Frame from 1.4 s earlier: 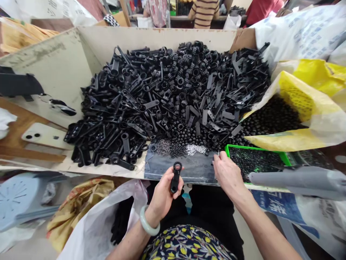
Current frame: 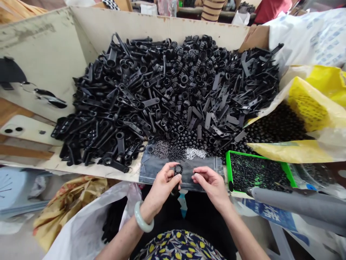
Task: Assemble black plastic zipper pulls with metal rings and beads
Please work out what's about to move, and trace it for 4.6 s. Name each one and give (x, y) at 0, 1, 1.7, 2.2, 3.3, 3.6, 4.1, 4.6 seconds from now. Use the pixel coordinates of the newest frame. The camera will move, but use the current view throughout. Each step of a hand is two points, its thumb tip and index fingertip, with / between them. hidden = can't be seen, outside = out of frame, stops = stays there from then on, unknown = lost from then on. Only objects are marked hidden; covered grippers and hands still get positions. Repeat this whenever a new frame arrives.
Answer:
black plastic pull body with ring end: (177, 177) (170, 172) (168, 173) (169, 171) (158, 167) (160, 173) (159, 172) (161, 173)
flat black plastic cover strip: hidden hidden hidden hidden (166, 165) (169, 171) (167, 170) (170, 172)
left hand: (183, 175)/(180, 165) (174, 167)/(174, 162) (171, 169)/(172, 164) (173, 167)/(173, 162) (164, 161)/(160, 154) (167, 166)/(164, 159) (166, 165)/(163, 159) (169, 166)/(165, 160)
right hand: (196, 174)/(194, 171) (211, 121)/(213, 116) (214, 122)/(211, 121) (214, 134)/(219, 125) (191, 162)/(188, 154) (188, 157)/(185, 152) (189, 168)/(185, 164) (192, 172)/(188, 167)

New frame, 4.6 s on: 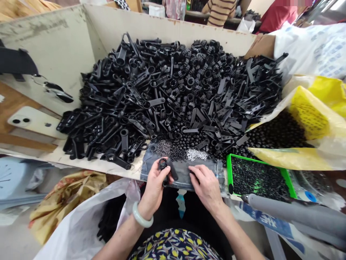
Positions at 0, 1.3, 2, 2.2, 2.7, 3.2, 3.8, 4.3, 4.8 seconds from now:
black plastic pull body with ring end: (164, 172) (179, 177) (175, 179) (176, 189) (171, 192) (171, 176) (177, 175) (182, 176) (181, 178)
flat black plastic cover strip: (172, 171) (185, 187) (179, 186) (180, 196) (177, 197) (174, 176) (180, 175) (185, 176) (183, 178)
small round black cap: (201, 168) (201, 168) (201, 168) (201, 168) (201, 168) (201, 168) (201, 168) (200, 172) (188, 177)
left hand: (172, 166)/(168, 159) (184, 175)/(183, 165) (180, 177)/(184, 175) (179, 190)/(184, 186) (174, 194)/(173, 186) (165, 172)/(168, 170) (172, 162)/(172, 165) (187, 180)/(191, 172) (182, 180)/(185, 169)
right hand: (193, 173)/(190, 168) (186, 190)/(182, 177) (184, 195)/(187, 181) (175, 205)/(172, 190) (176, 201)/(177, 212) (181, 178)/(181, 174) (207, 175)/(203, 170) (198, 175)/(196, 169) (192, 180)/(189, 174)

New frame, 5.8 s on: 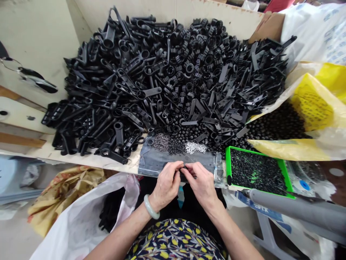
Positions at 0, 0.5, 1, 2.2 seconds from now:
black plastic pull body with ring end: (181, 171) (179, 173) (178, 170) (174, 168)
left hand: (177, 172)/(184, 164) (183, 173)/(185, 166) (186, 172)/(189, 168) (186, 171)/(190, 168)
right hand: (184, 169)/(183, 168) (187, 172)/(185, 169) (199, 160)/(196, 158) (191, 171)/(186, 169)

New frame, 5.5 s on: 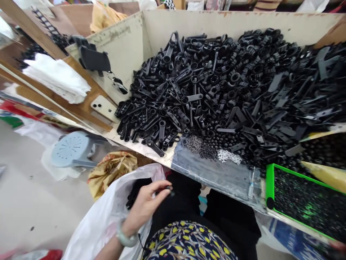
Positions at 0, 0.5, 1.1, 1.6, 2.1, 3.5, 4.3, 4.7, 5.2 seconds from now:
black plastic pull body with ring end: (155, 147) (155, 147) (148, 149) (186, 169) (186, 174) (192, 168) (195, 175) (198, 177) (198, 179)
left hand: (170, 190)/(172, 187) (163, 151)/(141, 138) (154, 148)/(142, 139) (188, 162)/(198, 160) (189, 161)/(201, 163) (207, 168)/(204, 171) (211, 175)/(207, 179) (215, 174)/(206, 179) (212, 172)/(200, 181)

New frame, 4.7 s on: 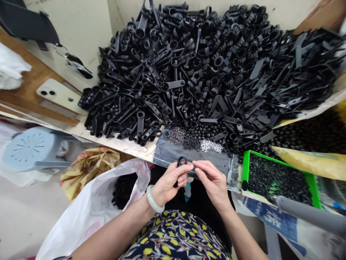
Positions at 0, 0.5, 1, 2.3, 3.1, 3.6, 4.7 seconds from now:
black plastic pull body with ring end: (180, 169) (180, 170) (182, 172) (186, 176) (185, 176) stops
left hand: (195, 166)/(187, 171) (193, 164)/(182, 173) (196, 164)/(188, 173) (187, 167)/(187, 161) (187, 167)/(189, 162) (186, 167)/(190, 163) (186, 166)/(190, 167)
right hand: (197, 170)/(193, 163) (196, 169)/(191, 163) (198, 166)/(195, 163) (192, 174)/(188, 172) (193, 174)/(189, 171) (193, 175)/(187, 172) (191, 174)/(186, 170)

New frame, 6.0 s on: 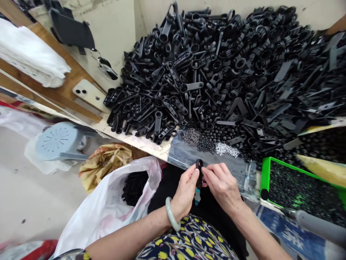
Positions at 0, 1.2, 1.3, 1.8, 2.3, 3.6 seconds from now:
black plastic pull body with ring end: (199, 174) (201, 174) (204, 174) (203, 167) (207, 173) (203, 165)
left hand: (203, 168)/(207, 166) (209, 171)/(208, 167) (213, 170)/(212, 169) (206, 163)/(206, 158) (206, 167)/(208, 161) (210, 165)/(208, 158)
right hand: (207, 172)/(202, 171) (245, 153)/(236, 143) (241, 146)/(236, 139) (228, 168)/(222, 157) (210, 178)/(208, 173) unknown

